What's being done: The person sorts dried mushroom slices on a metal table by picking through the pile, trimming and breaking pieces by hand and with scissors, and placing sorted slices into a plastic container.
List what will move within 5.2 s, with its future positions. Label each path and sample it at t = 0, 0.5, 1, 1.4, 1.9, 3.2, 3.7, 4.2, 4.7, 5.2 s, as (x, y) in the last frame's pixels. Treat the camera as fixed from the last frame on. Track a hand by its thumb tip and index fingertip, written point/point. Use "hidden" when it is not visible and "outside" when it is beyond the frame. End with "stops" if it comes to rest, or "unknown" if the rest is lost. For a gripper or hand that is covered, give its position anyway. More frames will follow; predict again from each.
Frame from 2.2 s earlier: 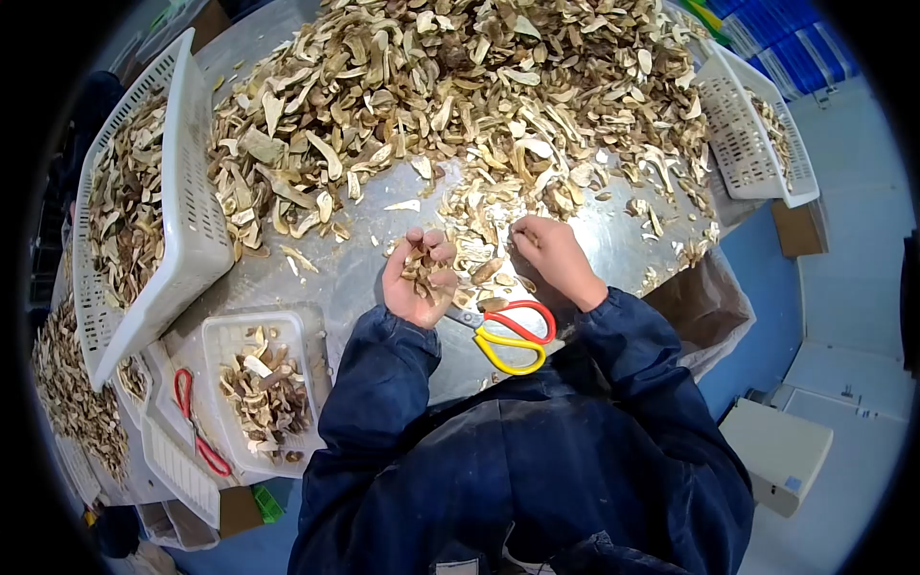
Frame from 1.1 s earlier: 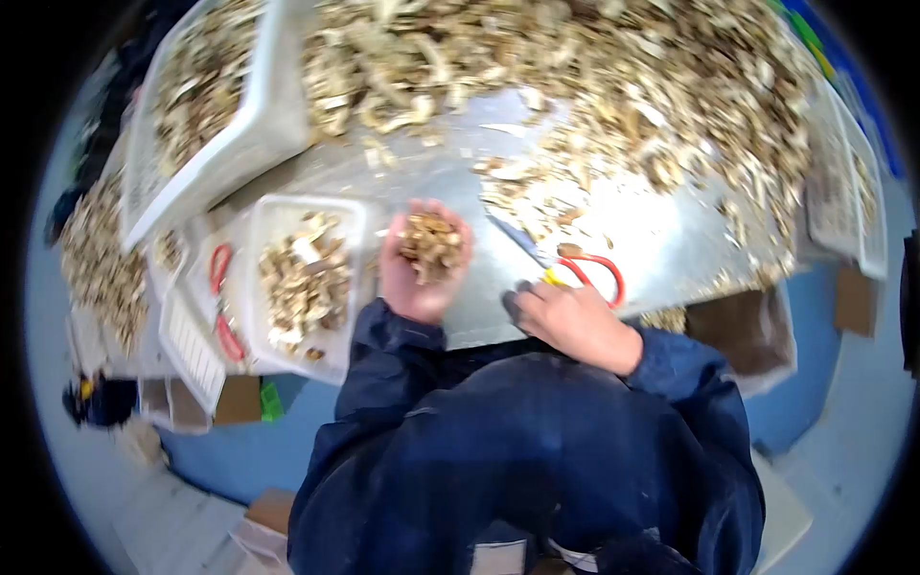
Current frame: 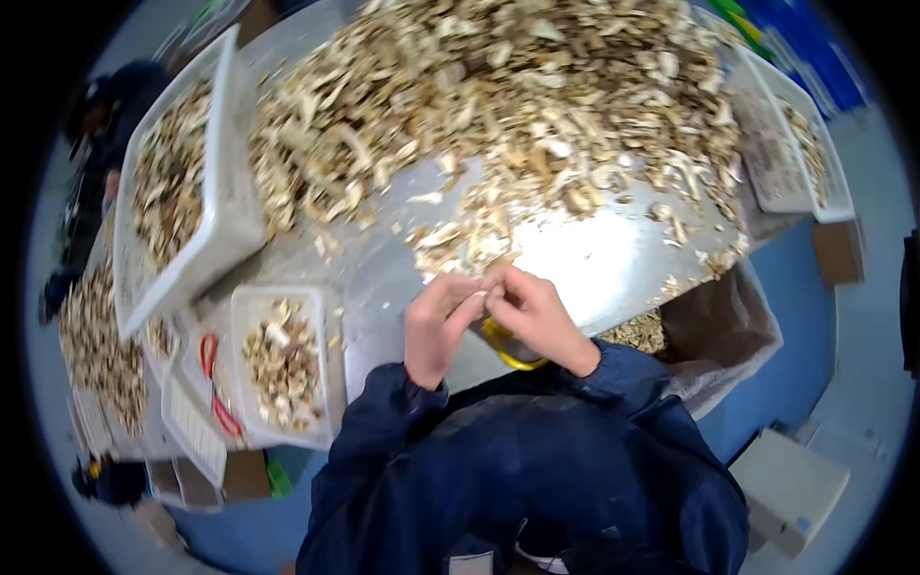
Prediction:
handful of pale mushroom slices: hidden hidden hidden (533, 231) (527, 255) (551, 253) (550, 246) (496, 254) (513, 268) (446, 255)
left hand: (478, 300)/(475, 287) (560, 260)/(561, 241) (539, 239)/(538, 205) (515, 223)/(531, 203) (532, 238)/(548, 220) (554, 267)/(557, 232) (541, 248)/(545, 234) (505, 225)/(508, 206) (530, 241)/(538, 217) (435, 220)/(449, 209)
right hand: (490, 298)/(490, 294) (582, 261)/(580, 265) (591, 205)/(585, 211) (575, 201)/(585, 202) (586, 228)/(593, 234) (563, 244)/(563, 257) (566, 252)/(559, 250) (600, 204)/(607, 208) (580, 230)/(574, 233) (562, 228)/(559, 221)

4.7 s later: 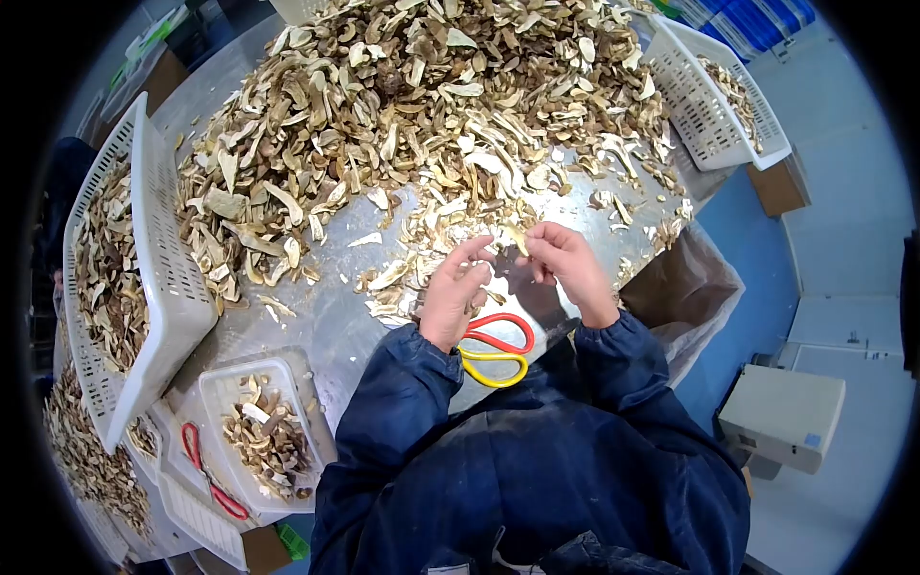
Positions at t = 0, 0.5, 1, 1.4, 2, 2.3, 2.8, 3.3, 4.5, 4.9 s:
handful of pale mushroom slices: (471, 295) (402, 299) (390, 303) (379, 306) (422, 293) (440, 288) (426, 303) (425, 300) (422, 302) (406, 305)
left hand: (482, 265)/(485, 237) (383, 266)/(394, 251) (483, 299)/(476, 295) (369, 277)/(364, 265) (445, 277)/(450, 261) (457, 286)/(457, 280) (422, 277)/(430, 238) (416, 265)/(424, 250) (409, 268)/(421, 249) (392, 267)/(399, 256)
right hand: (530, 242)/(524, 245) (510, 241)/(506, 234) (489, 288)/(493, 298) (491, 252)/(493, 240) (468, 270)/(472, 277) (490, 225)/(483, 233) (494, 176)/(502, 181) (506, 194)/(518, 195) (470, 213)/(473, 209) (472, 201)/(476, 194)

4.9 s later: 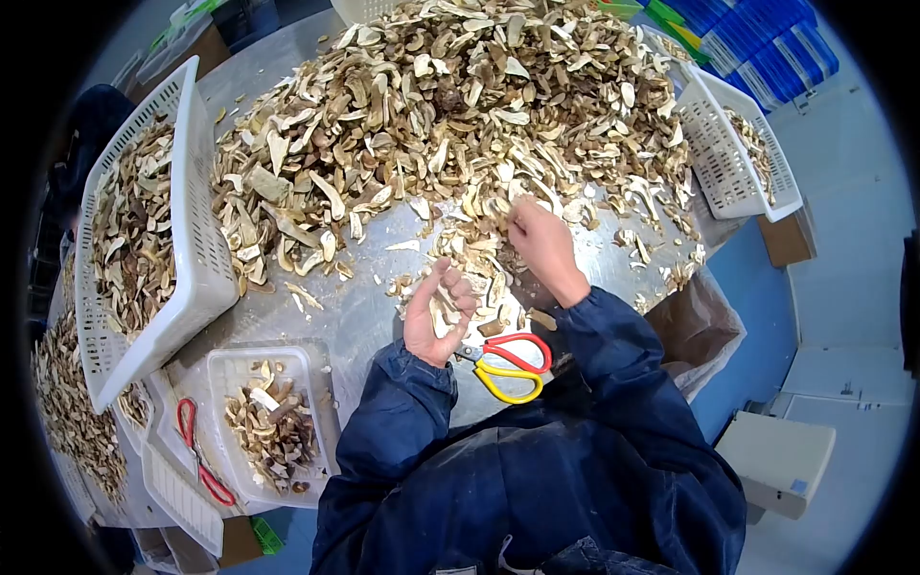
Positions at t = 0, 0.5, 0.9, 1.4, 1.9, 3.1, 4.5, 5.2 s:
handful of pale mushroom slices: (443, 312) (437, 308) (446, 296) (443, 302) (447, 310) (415, 300) (433, 299) (454, 298)
left hand: (434, 274)/(442, 265) (419, 270)/(429, 257) (430, 269)/(440, 243) (428, 269)/(442, 247) (432, 273)/(440, 260) (390, 274)/(394, 273) (413, 272)/(423, 254) (458, 278)/(459, 269)
right hand: (513, 223)/(517, 218) (515, 216)/(524, 218) (491, 218)/(498, 217) (507, 220)/(507, 215) (492, 234)/(499, 231) (463, 219)/(469, 218) (530, 217)/(532, 209) (496, 268)/(486, 267)

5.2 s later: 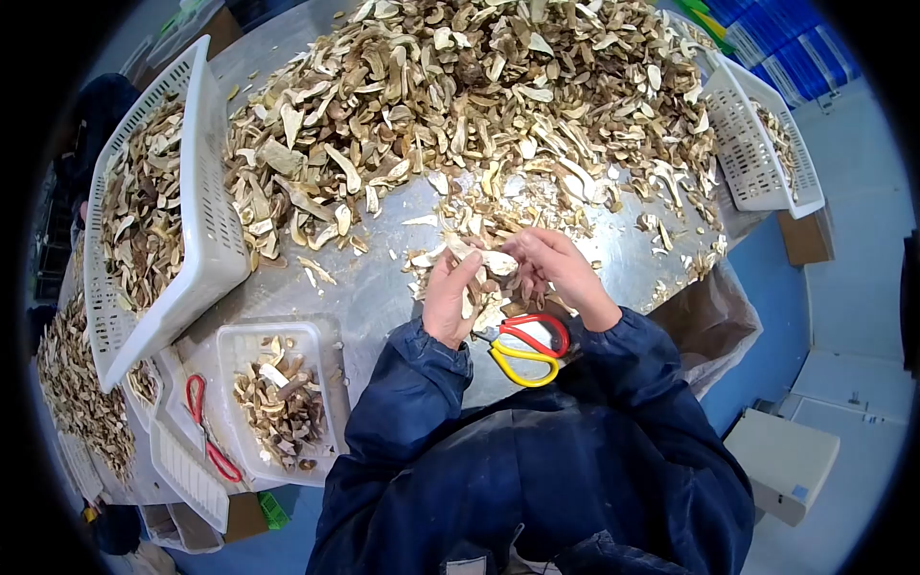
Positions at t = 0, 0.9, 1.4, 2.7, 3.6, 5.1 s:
handful of pale mushroom slices: (471, 276) (472, 280) (482, 287) (484, 306) (426, 273) (447, 280)
broad white mushroom slice: hidden (577, 169) (536, 205) (497, 279) (408, 250) (427, 258)
left hand: (476, 255)/(478, 246) (445, 250)/(453, 243) (465, 254)/(479, 232) (475, 275)/(490, 258) (392, 256)/(394, 243) (401, 253)/(412, 251)
right hand: (517, 247)/(506, 245) (576, 191)/(583, 186) (556, 217)/(542, 215) (528, 297)/(529, 318) (574, 209)/(571, 196) (523, 264)/(528, 254)

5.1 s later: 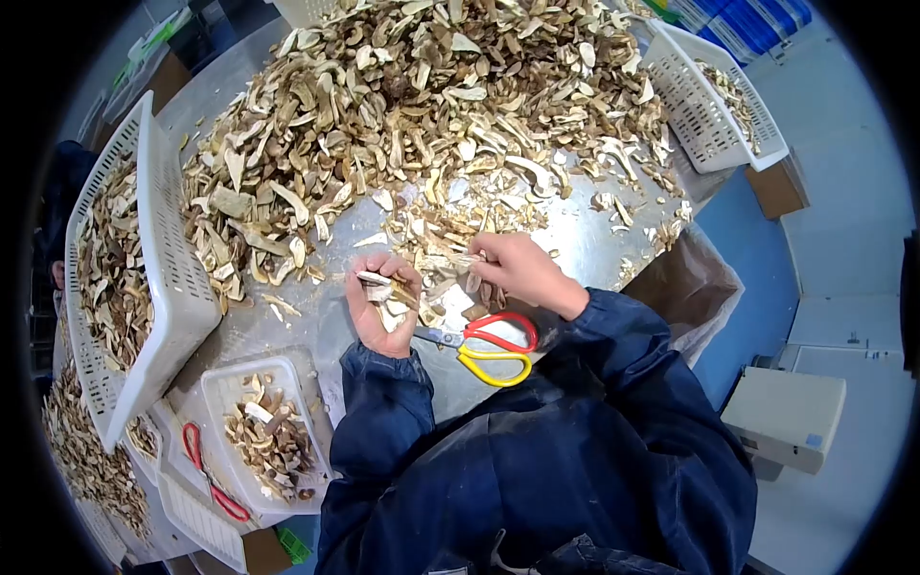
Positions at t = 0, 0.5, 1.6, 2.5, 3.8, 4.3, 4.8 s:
handful of pale mushroom slices: (388, 296) (419, 296) (415, 294) (278, 395) (255, 416) stops
broad white mushroom slice: (374, 277) (419, 281) hidden hidden hidden hidden hidden
curved white mushroom slice: (530, 170) (506, 180) hidden hidden hidden hidden hidden
few small mushroom pieces: hidden hidden hidden hidden (549, 278) (523, 283) (496, 289)
left hand: (348, 277)/(359, 273) (393, 266)/(405, 269) (393, 265)/(398, 263) (234, 403)/(242, 397) (548, 281)/(544, 273) (503, 283)/(518, 287) (504, 298)/(497, 282)
right hand: (473, 267)/(477, 256) (515, 195)/(530, 199) (534, 191)/(533, 196) (562, 199)/(558, 196) (562, 273)/(559, 284) (554, 207)/(553, 208) (509, 281)/(509, 279)

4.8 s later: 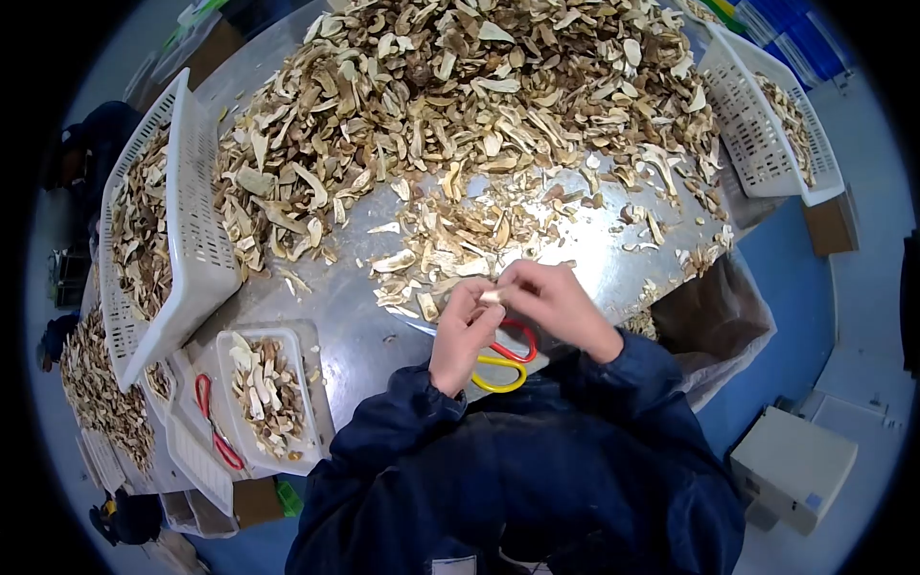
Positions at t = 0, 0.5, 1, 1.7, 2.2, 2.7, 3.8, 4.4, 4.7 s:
few small mushroom pieces: (490, 298) (482, 306) (438, 364) (394, 379) (432, 326) (470, 272) (447, 273) (465, 278) (471, 280)
heap of small mushroom scraps: (460, 241) (460, 241) (460, 241) (453, 246) (464, 235) (627, 343) hidden hidden hidden
narrow white mushroom slice: hidden hidden hidden hidden hidden hidden (586, 196) (559, 222) (542, 275)
left hand: (498, 308)/(496, 290) (476, 302)/(479, 293) (420, 317)/(467, 319) (402, 345)/(413, 340) (470, 388)/(483, 383) (450, 241)/(466, 230) (440, 236)/(446, 226) (465, 244)/(485, 236) (479, 249)/(494, 236)
right hand: (503, 292)/(505, 290) (496, 296)/(494, 297) (473, 283)/(477, 274) (412, 272)/(407, 261) (409, 284)/(397, 251) (674, 289)/(691, 274) (584, 202)/(583, 194) (567, 222)/(554, 232) (531, 263)/(512, 252)

